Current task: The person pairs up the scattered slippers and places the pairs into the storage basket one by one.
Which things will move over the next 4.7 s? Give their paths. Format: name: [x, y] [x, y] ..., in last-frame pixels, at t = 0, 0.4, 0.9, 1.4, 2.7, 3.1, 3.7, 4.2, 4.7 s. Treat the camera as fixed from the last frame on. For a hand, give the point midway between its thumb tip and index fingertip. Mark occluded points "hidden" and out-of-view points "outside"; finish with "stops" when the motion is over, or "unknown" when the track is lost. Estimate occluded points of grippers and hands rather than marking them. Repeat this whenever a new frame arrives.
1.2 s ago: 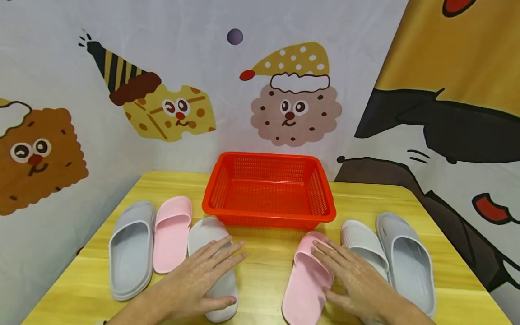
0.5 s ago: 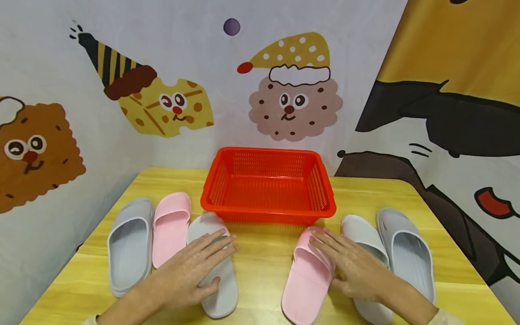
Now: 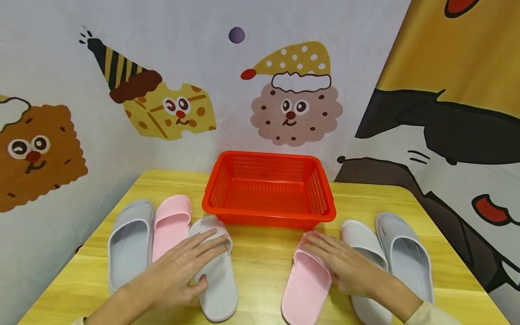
left hand: [218, 263] [203, 254] [199, 243] [186, 228] [177, 221] [180, 220] [189, 215] [187, 210] [187, 210]

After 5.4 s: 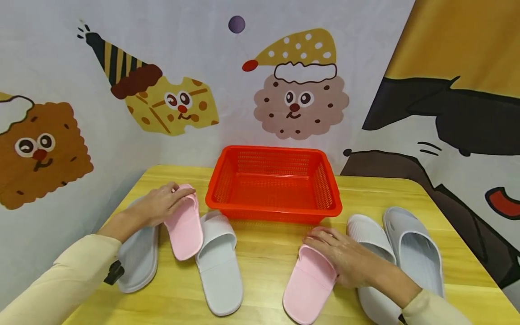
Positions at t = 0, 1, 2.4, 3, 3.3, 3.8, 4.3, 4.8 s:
pink slipper: [184, 223] [187, 231] [204, 247] [207, 246] [209, 244] [216, 247] [223, 249] [224, 252]
pink slipper: [312, 276] [307, 278] [297, 264] [296, 257] [293, 255] [288, 251] [279, 250] [273, 251]
left hand: [191, 198] [188, 205] [196, 222] [199, 222] [201, 221] [208, 223] [219, 228] [225, 231]
right hand: [320, 261] [320, 270] [313, 263] [312, 258] [309, 255] [304, 252] [293, 250] [286, 251]

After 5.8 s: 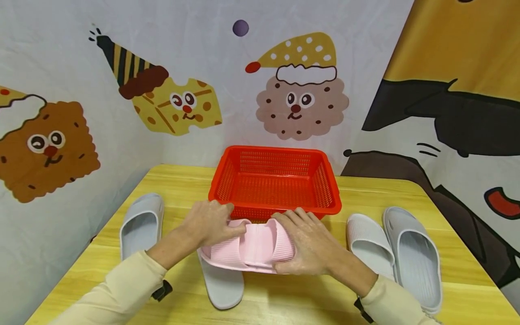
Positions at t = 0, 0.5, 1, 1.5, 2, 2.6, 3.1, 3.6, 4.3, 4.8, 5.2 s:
pink slipper: [236, 250] [242, 248] [245, 250] [249, 249] [251, 250] [252, 249] [253, 249] [252, 248] [251, 250] [248, 248] [246, 248]
left hand: [237, 227] [242, 224] [247, 225] [255, 242] [256, 248] [257, 245] [260, 245] [254, 248] [253, 249] [247, 248] [246, 248]
right hand: [273, 242] [272, 241] [271, 243] [274, 244] [272, 244] [273, 242] [270, 241] [271, 240] [281, 222] [292, 210] [304, 203]

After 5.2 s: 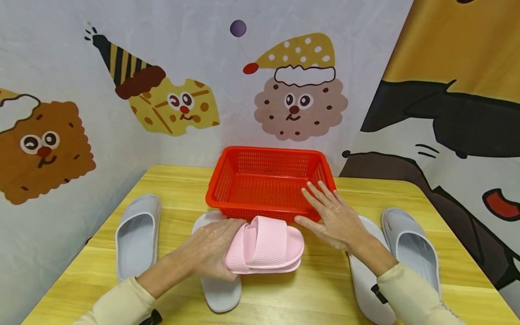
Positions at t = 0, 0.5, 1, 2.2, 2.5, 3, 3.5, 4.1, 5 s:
pink slipper: [243, 250] [240, 249] [238, 248] [242, 246] [242, 232] [248, 212] [251, 191] [256, 182] [261, 184]
pink slipper: [267, 244] [264, 242] [263, 242] [269, 239] [270, 226] [274, 206] [275, 184] [277, 176] [278, 180]
left hand: [243, 250] [241, 249] [240, 248] [246, 246] [246, 233] [252, 213] [253, 192] [258, 182] [263, 182]
right hand: [302, 205] [318, 197] [325, 197] unknown

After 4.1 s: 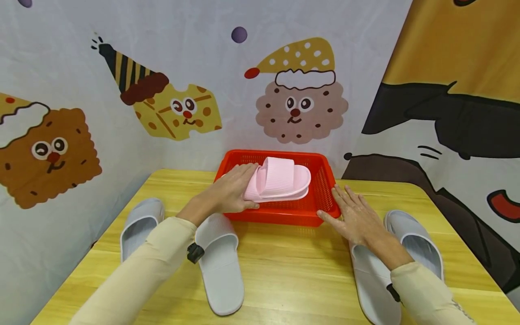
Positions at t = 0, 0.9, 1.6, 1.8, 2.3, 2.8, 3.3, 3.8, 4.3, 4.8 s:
left hand: [259, 185] [265, 185] [268, 178] [268, 180] [264, 192] [266, 199] [270, 199] [273, 195] [270, 193] [271, 189]

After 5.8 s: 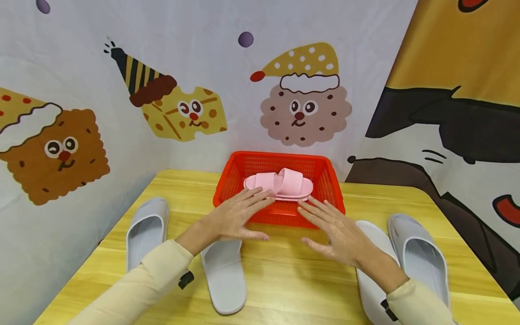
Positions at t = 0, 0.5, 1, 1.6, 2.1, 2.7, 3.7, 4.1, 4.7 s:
light gray ribbed slipper: [377, 274] [377, 274] [377, 274] [377, 274] [377, 274] [375, 275] [359, 268] [357, 269] [354, 271]
left hand: [273, 218] [271, 227] [252, 239] [238, 244] [229, 241] [222, 235] [212, 240] stops
right hand: [301, 225] [303, 232] [312, 236] [335, 229] [358, 227] [356, 238] [365, 238] [366, 253] [360, 253]

